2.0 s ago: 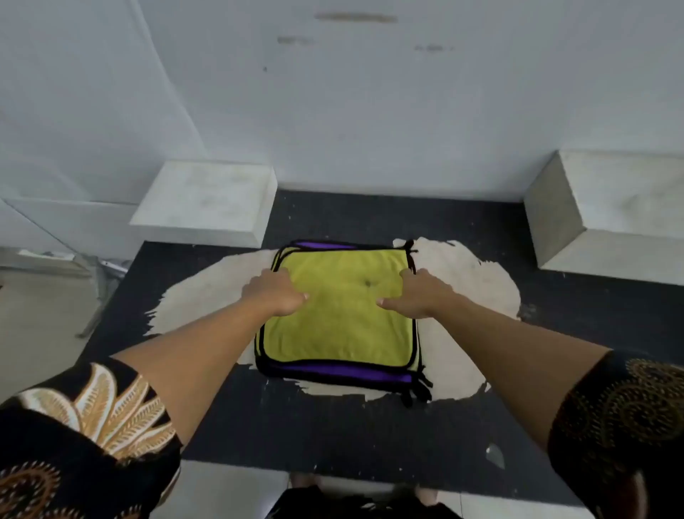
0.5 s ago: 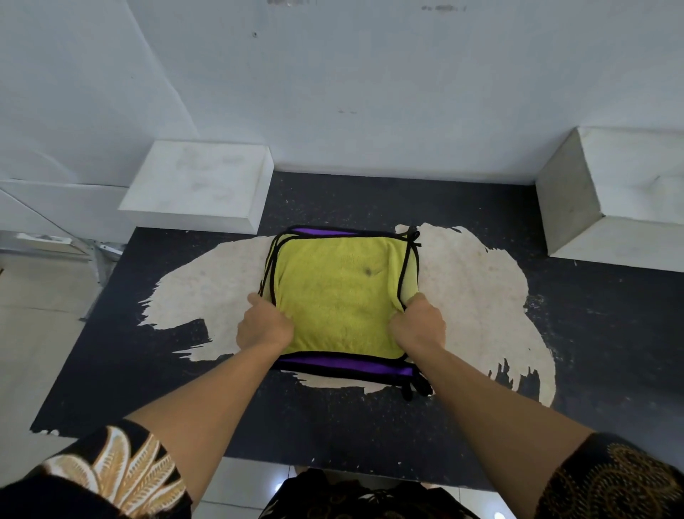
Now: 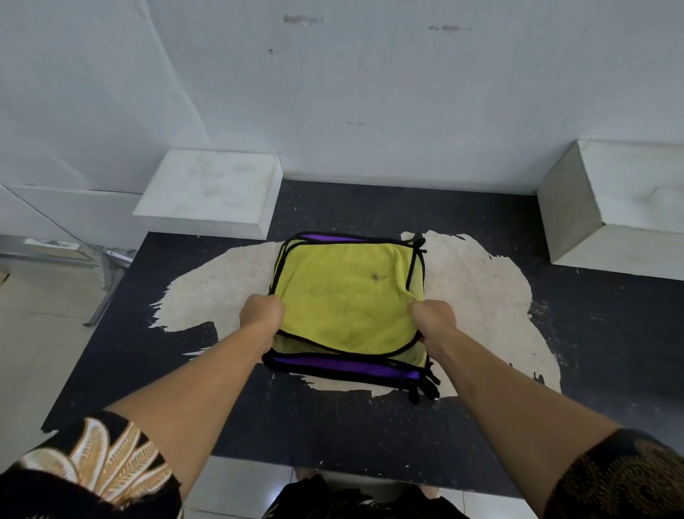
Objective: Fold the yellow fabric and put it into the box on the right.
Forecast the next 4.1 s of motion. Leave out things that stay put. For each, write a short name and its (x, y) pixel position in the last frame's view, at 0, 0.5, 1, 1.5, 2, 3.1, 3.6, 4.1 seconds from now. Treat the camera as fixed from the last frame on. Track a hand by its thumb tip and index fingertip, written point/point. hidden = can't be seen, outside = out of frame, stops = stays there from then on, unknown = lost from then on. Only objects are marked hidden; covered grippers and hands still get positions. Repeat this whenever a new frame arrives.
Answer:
yellow cloth with gray back and black trim: (345, 297) (345, 288) (387, 258) (530, 249) (521, 347) (522, 357) stops
left hand: (269, 308)/(277, 312) (274, 290)/(287, 286) (312, 240)/(327, 217) (458, 219)/(452, 190) (462, 350)/(448, 329) (510, 363)/(485, 305) (508, 373)/(488, 294) (508, 376)/(479, 326)
right hand: (410, 304)/(409, 316) (405, 295)/(402, 289) (454, 250)/(442, 248) (626, 254)/(619, 234) (600, 364)/(596, 369) (545, 347)/(567, 313) (532, 342)/(557, 293) (571, 380)/(592, 349)

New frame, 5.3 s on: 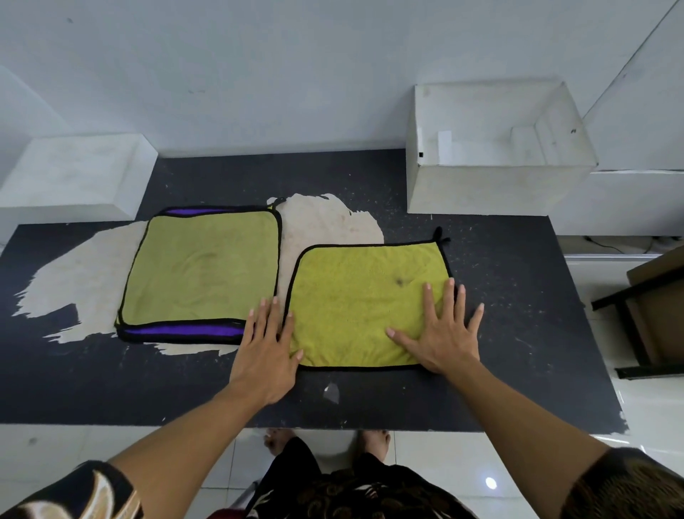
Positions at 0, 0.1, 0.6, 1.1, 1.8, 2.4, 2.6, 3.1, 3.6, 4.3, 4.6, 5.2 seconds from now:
yellow cloth with gray back and black trim: (368, 305) (368, 305) (368, 305) (402, 321) (337, 293) (332, 302) (333, 296) (327, 302) stops
left hand: (304, 349)/(286, 312) (321, 351)/(299, 294) (432, 271)/(457, 257) (444, 266)/(430, 237) (317, 249)/(323, 240) (299, 264)/(303, 246) (304, 266)/(299, 243) (294, 334)/(289, 311) (321, 332)/(315, 289) (320, 357)/(311, 326) (290, 371)/(307, 348) (310, 370)/(315, 346)
right hand: (390, 325)/(433, 282) (398, 312)/(452, 281) (458, 326)/(466, 322) (435, 307)/(440, 307) (320, 337)/(315, 320) (301, 360)/(293, 335) (310, 337)/(302, 328) (360, 320)/(375, 300) (331, 314)/(331, 277) (329, 316)/(338, 286) (351, 373)/(350, 356) (356, 367)/(362, 360)

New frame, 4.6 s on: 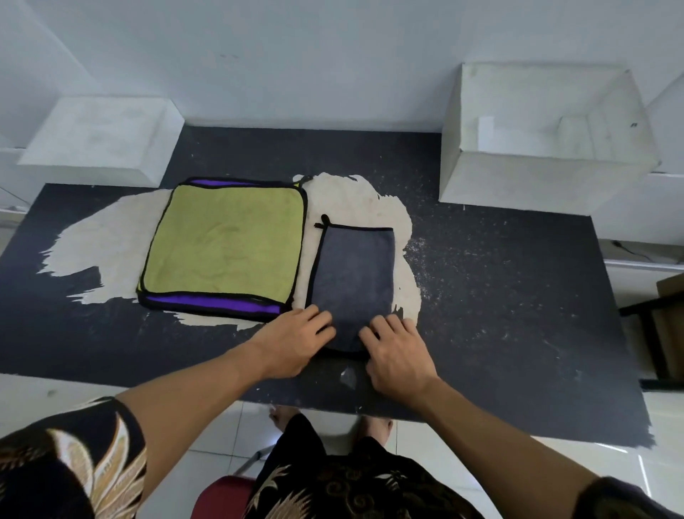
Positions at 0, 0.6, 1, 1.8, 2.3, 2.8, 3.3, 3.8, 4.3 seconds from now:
yellow cloth with gray back and black trim: (352, 287) (353, 290) (354, 288) (354, 274) (356, 262) (352, 260) (352, 260) (357, 263) (368, 284)
left hand: (308, 353)/(326, 332) (328, 354)/(335, 330) (337, 352)/(339, 333) (323, 266)/(326, 262) (318, 239)/(319, 232) (351, 279)/(347, 252) (336, 282)/(324, 266) (327, 277)/(307, 269) (344, 328)/(347, 296)
right hand: (370, 361)/(370, 344) (375, 356)/(382, 350) (382, 353)/(384, 349) (386, 261)/(389, 260) (387, 231)/(390, 232) (360, 257)/(355, 228) (386, 246)/(407, 232) (392, 275)/(412, 264) (391, 320)/(398, 298)

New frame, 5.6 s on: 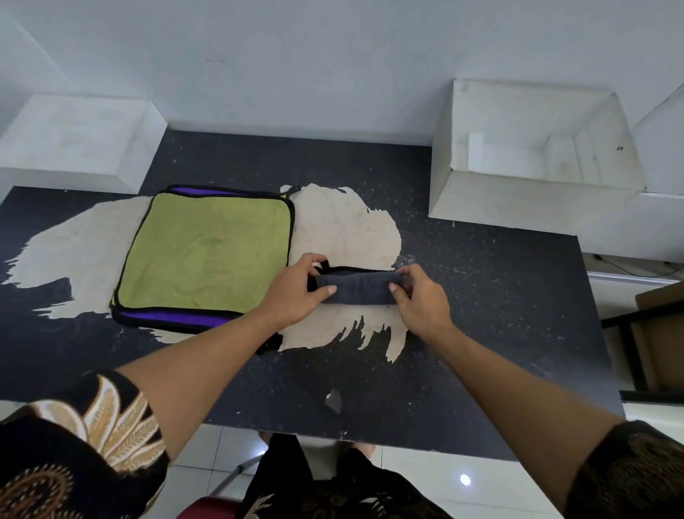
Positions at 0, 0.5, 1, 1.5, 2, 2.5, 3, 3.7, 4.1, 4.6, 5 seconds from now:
yellow cloth with gray back and black trim: (358, 287) (360, 280) (355, 277) (355, 277) (351, 286) (349, 297) (407, 242) (564, 124) (537, 163) (529, 179) (526, 181)
left hand: (334, 285)/(324, 260) (325, 277)/(319, 247) (355, 303)/(352, 267) (346, 298)/(332, 255) (309, 295)/(302, 273) (345, 290)/(338, 297) (401, 214)/(404, 201) (557, 143)/(562, 125) (529, 180)/(533, 180) (525, 189)/(518, 196) (523, 182)/(518, 183)
right hand: (395, 283)/(397, 276) (399, 275)/(404, 271) (358, 303)/(362, 270) (355, 304)/(368, 265) (355, 288)/(374, 270) (344, 311)/(357, 309) (415, 219)/(402, 233) (575, 115)/(567, 110) (550, 150)/(556, 139) (526, 175)/(522, 160) (519, 185)/(521, 160)

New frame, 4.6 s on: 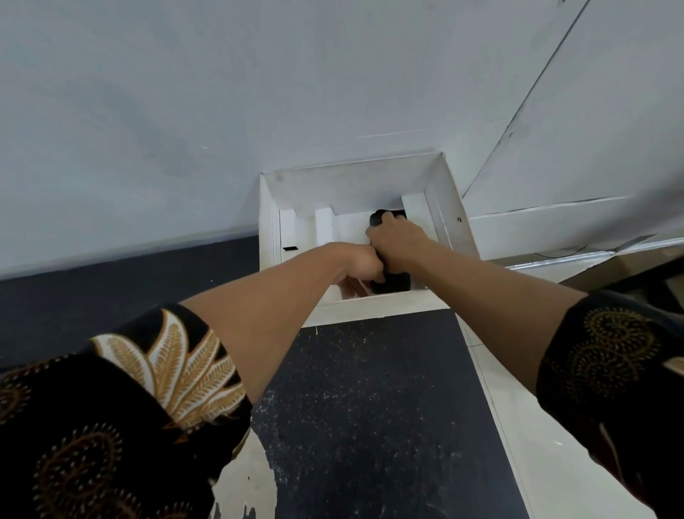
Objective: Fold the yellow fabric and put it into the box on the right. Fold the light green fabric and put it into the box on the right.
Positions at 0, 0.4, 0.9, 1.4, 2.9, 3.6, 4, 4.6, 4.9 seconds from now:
yellow cloth with gray back and black trim: (390, 251) (392, 247) (392, 228) stops
left hand: (380, 277)/(380, 279) (371, 275)/(373, 267) (268, 264)/(254, 229) (15, 402)/outside outside outside outside outside outside
right hand: (382, 252)/(377, 232) (380, 262)/(378, 229) (305, 250)/(320, 215) (99, 385)/(125, 328) (59, 473)/(96, 438) (70, 498)/(96, 472) (66, 495)/(76, 491) (70, 469)/(62, 486) (55, 453)/(60, 455)

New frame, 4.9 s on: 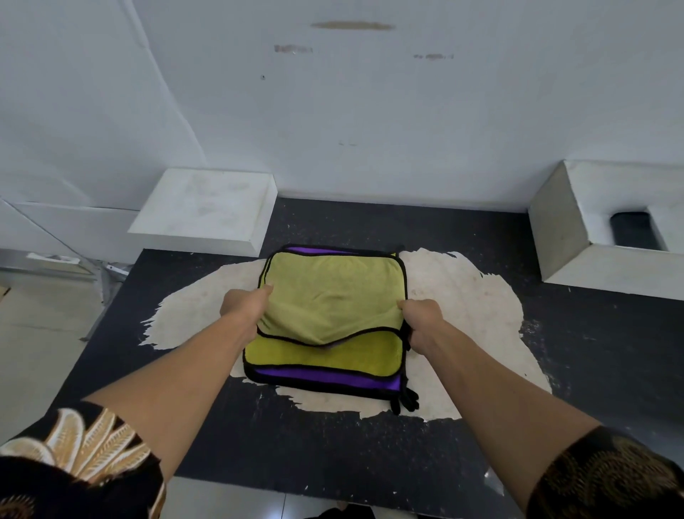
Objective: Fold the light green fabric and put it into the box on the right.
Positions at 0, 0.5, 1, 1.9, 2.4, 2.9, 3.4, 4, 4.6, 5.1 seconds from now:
light green cloth with black trim: (333, 297) (335, 292) (370, 268) (520, 350) (522, 363) (520, 367) (517, 366) stops
left hand: (271, 284)/(257, 299) (268, 297)/(270, 292) (304, 239)/(316, 232) (463, 359)/(441, 329) (447, 389)/(426, 362) (432, 400)/(410, 363) (479, 421)/(477, 385) (443, 438)/(450, 422) (443, 426)/(450, 421) (450, 431)/(458, 422)
right hand: (398, 307)/(399, 310) (395, 292)/(400, 301) (448, 250)/(445, 251) (595, 378)/(592, 380) (600, 389)/(616, 378) (625, 410)/(625, 392) (579, 449)/(587, 427) (586, 442)/(591, 437) (590, 431)/(587, 433) (621, 444)/(609, 440)

